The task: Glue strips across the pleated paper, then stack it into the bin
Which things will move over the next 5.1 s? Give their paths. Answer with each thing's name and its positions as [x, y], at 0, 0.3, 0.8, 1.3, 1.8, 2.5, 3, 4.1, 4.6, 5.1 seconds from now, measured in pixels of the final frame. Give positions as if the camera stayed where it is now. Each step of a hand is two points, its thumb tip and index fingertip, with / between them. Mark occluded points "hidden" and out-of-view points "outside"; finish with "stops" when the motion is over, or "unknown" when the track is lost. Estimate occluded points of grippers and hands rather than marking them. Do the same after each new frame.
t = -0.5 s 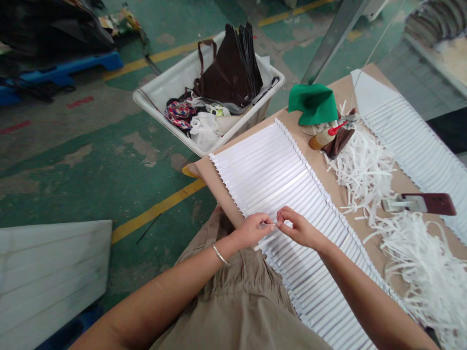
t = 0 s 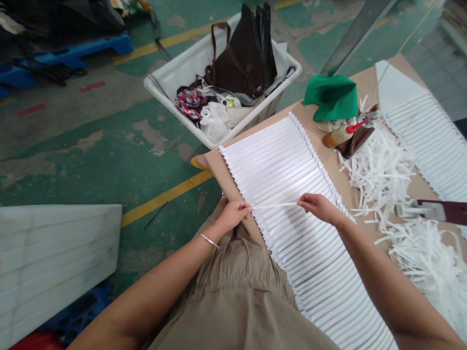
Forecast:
white paper strip: [274, 205] [278, 191] [285, 178] [286, 175] [284, 174] [282, 173] [281, 176] hidden hidden hidden
white paper strip: hidden hidden hidden hidden hidden hidden [348, 164] [278, 190] [281, 172] [280, 168]
left hand: [252, 209]/[250, 215] [247, 200]/[246, 204] [251, 194]/[253, 197] [251, 193]/[251, 196] [252, 191]/[252, 195] [254, 190]/[250, 192] [245, 198]/[243, 196] [248, 199]/[246, 202] [249, 188]/[248, 192] [249, 187]/[248, 191]
right hand: [298, 204]/[301, 209] [309, 184]/[312, 187] [317, 161]/[319, 164] [317, 156]/[318, 159] [314, 156]/[316, 158] [311, 156]/[312, 156] [348, 167]/[349, 169] [309, 184]/[310, 188] [312, 157]/[315, 161] [310, 151]/[313, 154]

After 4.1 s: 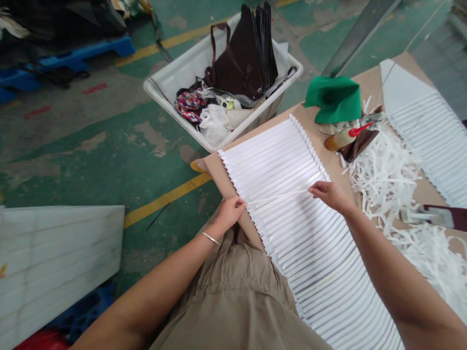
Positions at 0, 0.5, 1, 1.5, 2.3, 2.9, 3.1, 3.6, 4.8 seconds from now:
white paper strip: [277, 196] [281, 178] [280, 174] [278, 173] [279, 174] hidden hidden hidden hidden
white paper strip: hidden hidden hidden hidden [343, 158] [298, 219] [291, 225] [264, 217] [276, 170]
left hand: [247, 206]/[245, 209] [248, 194]/[247, 198] [248, 192]/[247, 196] [249, 191]/[248, 196] [246, 194]/[244, 195] [296, 222]/[304, 219] [287, 226]/[288, 227] [260, 218]/[257, 222] [245, 187]/[244, 191]
right hand: [309, 190]/[311, 194] [313, 163]/[317, 166] [311, 156]/[314, 158] [309, 156]/[311, 157] [343, 164]/[345, 166] [300, 227]/[300, 227] [291, 227]/[291, 231] [273, 216]/[278, 222] [308, 152]/[311, 155]

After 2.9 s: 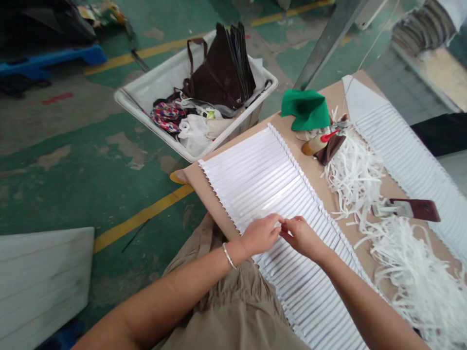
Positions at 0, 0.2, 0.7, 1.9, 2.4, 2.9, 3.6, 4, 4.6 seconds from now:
white paper strip: [279, 225] [272, 231] [246, 226] [257, 177] [258, 175] [256, 175] [254, 180] hidden hidden
white paper strip: hidden hidden hidden hidden hidden hidden [330, 167] [325, 182] [249, 208]
left hand: [276, 228]/[284, 224] [268, 232]/[271, 234] [241, 228]/[239, 232] [227, 197]/[226, 201] [228, 195]/[228, 199] [228, 195]/[228, 198] [219, 203]/[216, 203] [235, 214]/[236, 212] [223, 213]/[219, 222]
right hand: [282, 232]/[282, 232] [273, 233]/[273, 237] [254, 224]/[260, 229] [286, 159]/[289, 161] [286, 157]/[289, 158] [285, 158]/[287, 159] [324, 166]/[327, 168] [319, 194]/[317, 198] [279, 203]/[280, 207]

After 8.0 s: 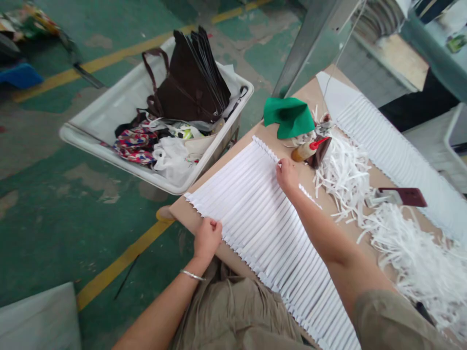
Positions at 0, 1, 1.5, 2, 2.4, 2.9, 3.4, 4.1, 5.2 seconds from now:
white paper strip: hidden [280, 235] [262, 240] [262, 234] [243, 222] [247, 198] [247, 193] [245, 189] [243, 196]
left hand: [220, 223]/[217, 227] [273, 236]/[273, 244] [249, 244]/[246, 250] [239, 248]/[236, 254] [215, 237]/[213, 243] [216, 221]/[216, 226] [216, 219]/[217, 224] [216, 218]/[217, 223] [225, 224]/[226, 224]
right hand: [281, 168]/[281, 165] [281, 237]/[280, 242] [277, 239]/[274, 239] [242, 242]/[238, 243] [273, 207]/[278, 209] [276, 174]/[280, 176] [276, 167]/[278, 168] [273, 164]/[274, 164] [285, 206]/[287, 207]

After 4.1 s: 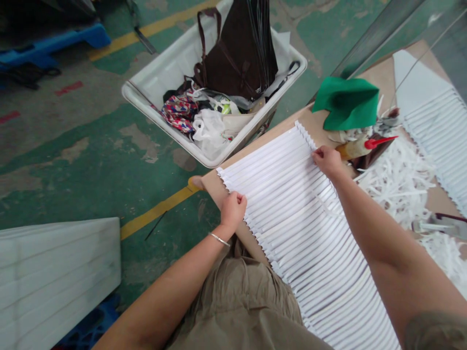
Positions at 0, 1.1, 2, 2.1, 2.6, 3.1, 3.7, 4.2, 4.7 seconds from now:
white paper strip: hidden [318, 204] [275, 191] [276, 186] [275, 174] [274, 171] [272, 171] [272, 177] hidden
white paper strip: hidden hidden hidden hidden hidden hidden hidden [313, 209] [297, 227]
left hand: [243, 197]/[243, 203] [252, 206]/[253, 206] [239, 202]/[239, 208] [239, 199]/[240, 204] [239, 193]/[239, 198] [239, 191]/[239, 197] [240, 191]/[239, 197] [244, 202]/[242, 205] [284, 229]/[284, 234]
right hand: [314, 155]/[314, 156] [318, 204]/[320, 205] [313, 183]/[315, 185] [314, 175]/[317, 177] [310, 153]/[314, 156] [308, 151]/[310, 153] [306, 150]/[309, 150] [316, 206]/[323, 214] [289, 231]/[286, 233]

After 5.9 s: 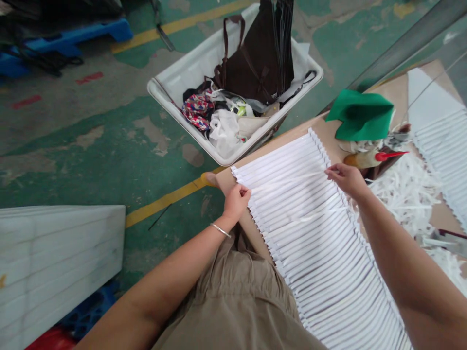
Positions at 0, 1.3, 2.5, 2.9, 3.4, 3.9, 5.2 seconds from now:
white paper strip: [288, 182] [284, 168] [282, 176] hidden hidden hidden hidden
white paper strip: [303, 219] [303, 219] [292, 222] [285, 189] [282, 167] stops
left hand: [248, 192]/[248, 195] [249, 186]/[249, 189] [287, 221]/[284, 227] [250, 200]/[250, 205] [248, 183]/[247, 187] [246, 181]/[246, 186] [250, 189]/[248, 191]
right hand: [325, 172]/[327, 175] [318, 152]/[320, 154] [299, 223]/[299, 226] [319, 182]/[320, 185] [316, 152]/[319, 155] [314, 149]/[317, 151] [357, 192]/[357, 195]

